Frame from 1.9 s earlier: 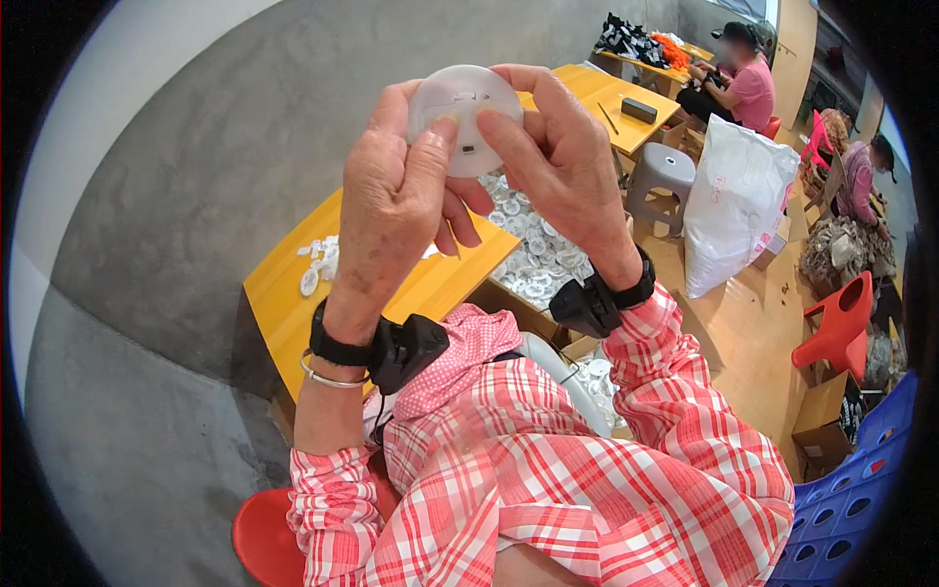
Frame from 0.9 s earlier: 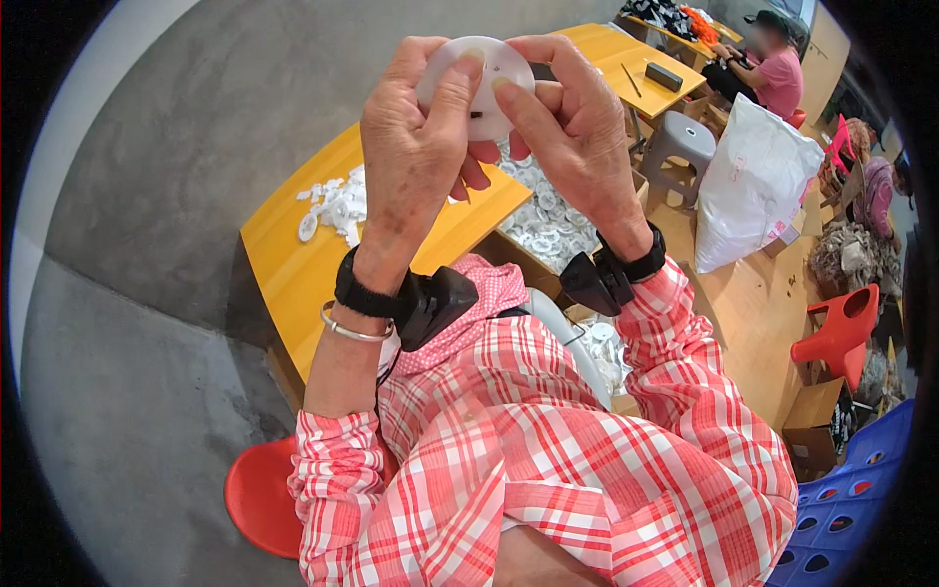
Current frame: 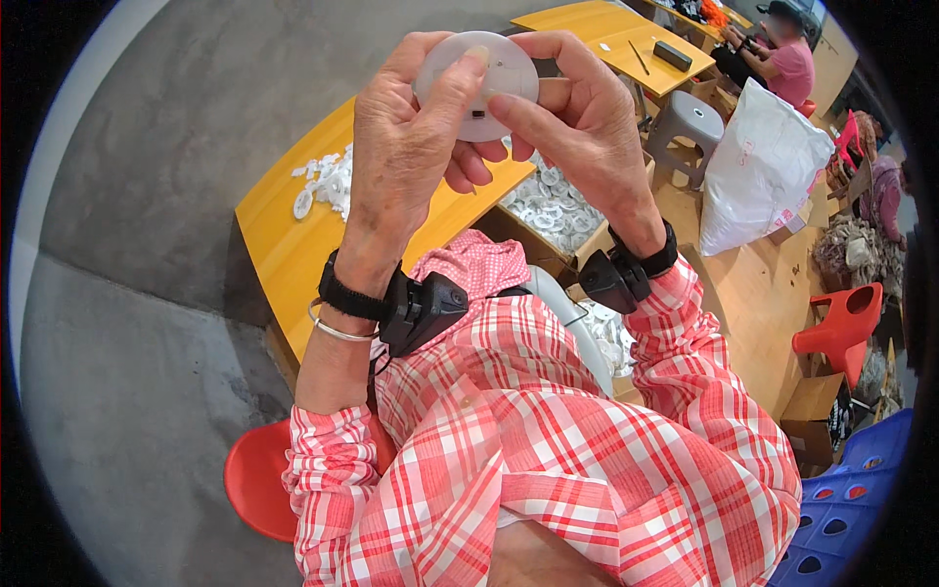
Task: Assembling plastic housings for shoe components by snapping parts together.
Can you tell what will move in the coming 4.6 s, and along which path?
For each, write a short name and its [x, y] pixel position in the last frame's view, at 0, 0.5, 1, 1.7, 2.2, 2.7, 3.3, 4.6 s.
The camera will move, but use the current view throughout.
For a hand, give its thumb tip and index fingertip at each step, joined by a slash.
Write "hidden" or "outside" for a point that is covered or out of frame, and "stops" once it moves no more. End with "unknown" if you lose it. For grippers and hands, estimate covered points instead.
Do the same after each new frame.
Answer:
round white plastic housing: [477, 87] [474, 92] [491, 105] [642, 210] hidden hidden hidden hidden
round white plastic housing: [302, 204] [302, 204] [302, 204] [302, 204] [302, 204] [302, 204] [272, 201] [350, 223]
left hand: [478, 59]/[486, 58] [458, 87]/[477, 81] [485, 125]/[485, 91] [346, 232]/[344, 233] [322, 269]/[321, 271] [288, 210]/[272, 207] [272, 204]/[257, 200] [342, 228]/[347, 220]
right hand: [500, 104]/[504, 63] [497, 94]/[495, 70] [492, 88]/[500, 79] [643, 204]/[644, 212] [650, 318]/[655, 319] [662, 357]/[666, 357] [663, 354]/[671, 354] [376, 167]/[372, 163]

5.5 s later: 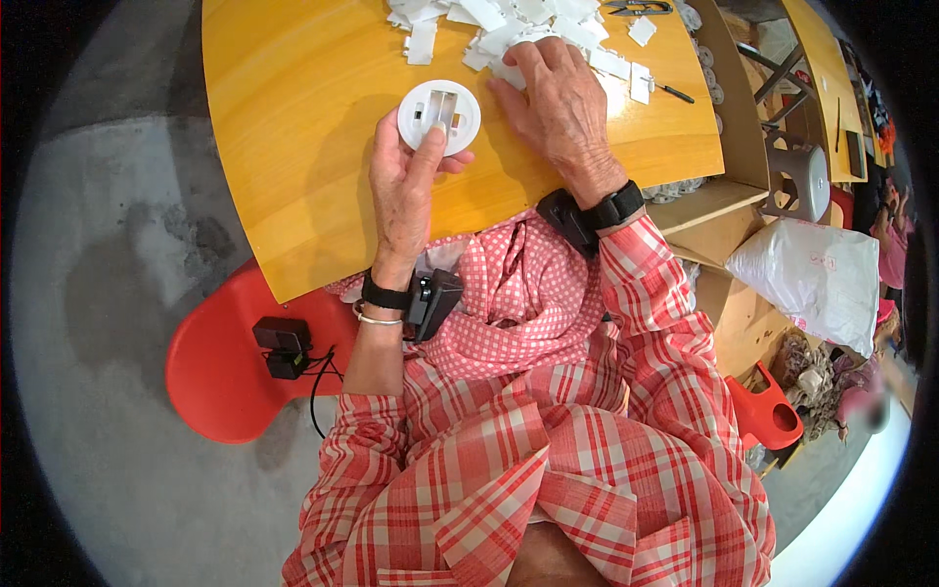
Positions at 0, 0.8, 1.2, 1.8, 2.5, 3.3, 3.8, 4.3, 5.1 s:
round white plastic housing: [439, 119] [430, 120] [436, 120] [446, 119] [458, 118] [447, 112] [481, 139] [472, 131] [471, 129]
white rectangular battery cover: [508, 72] [522, 110] [524, 127] [519, 124] [518, 128] [523, 125] [506, 129] [496, 123] [471, 131]
left hand: [439, 128]/[430, 109] [432, 129]/[426, 108] [440, 133]/[428, 108] [463, 153]/[436, 103] [434, 138]/[435, 106] [418, 135]/[419, 102] [438, 142]/[461, 116] [422, 131]/[453, 109] [422, 129]/[457, 107]
right hand: [496, 86]/[516, 65] [550, 132]/[549, 124] [546, 119]/[539, 115] [542, 114]/[527, 110] [536, 123]/[530, 118] [540, 121]/[530, 115] [526, 118]/[520, 114] [519, 123]/[527, 112] [498, 122]/[507, 110]

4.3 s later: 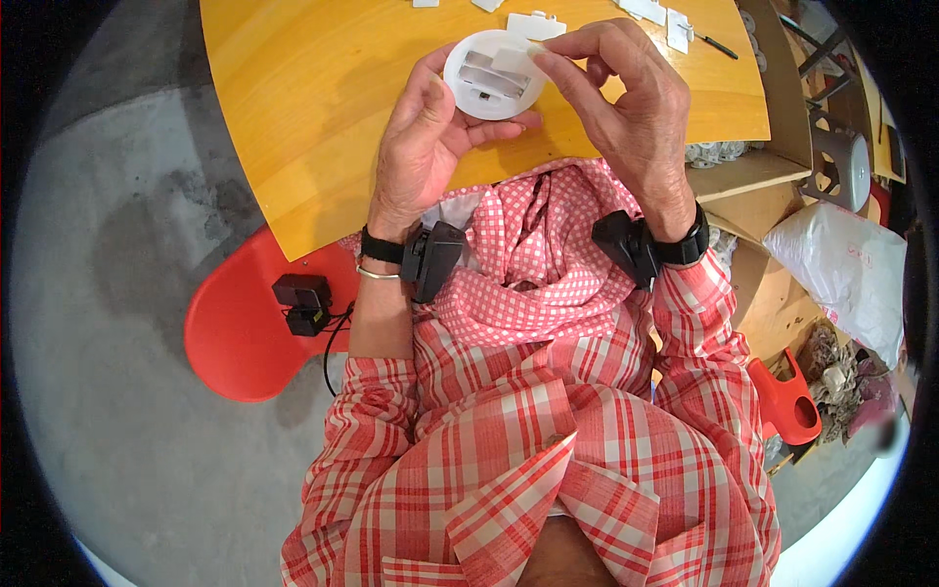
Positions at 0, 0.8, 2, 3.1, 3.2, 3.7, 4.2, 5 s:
round white plastic housing: [494, 75] [491, 72] [493, 72] [507, 58] [513, 48] outside hidden hidden
white rectangular battery cover: [518, 62] [487, 70] [489, 68] [507, 61] [515, 50] outside hidden hidden
left hand: [430, 72]/[470, 49] [429, 70]/[474, 47] [433, 70]/[472, 47] [486, 57]/[485, 34] [499, 50]/[493, 19] outside unknown
right hand: [546, 63]/[556, 50] [520, 60]/[530, 46] [520, 62]/[532, 50] [548, 50]/[547, 34] [564, 38]/[556, 23] [638, 20]/outside unknown

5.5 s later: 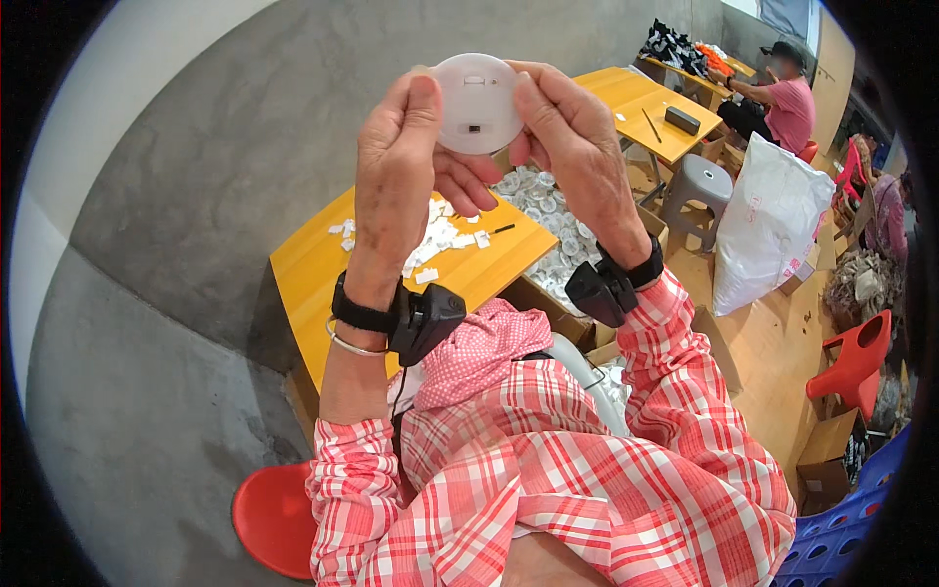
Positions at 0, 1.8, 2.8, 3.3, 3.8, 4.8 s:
round white plastic housing: [474, 104] [736, 287] hidden hidden hidden hidden
round white plastic housing: hidden hidden [368, 251] [382, 276] [422, 307] [423, 313]
left hand: [435, 79]/[471, 96] [382, 270]/[384, 274] [386, 254]/[348, 246] [402, 288]/[360, 260] [445, 323]/[404, 281] [428, 325]/[410, 302]
right hand: [520, 90]/[496, 84] [722, 281]/[724, 293] [660, 408]/[664, 413] [675, 397]/[681, 400] [466, 289]/[455, 275] [448, 292]/[442, 284]

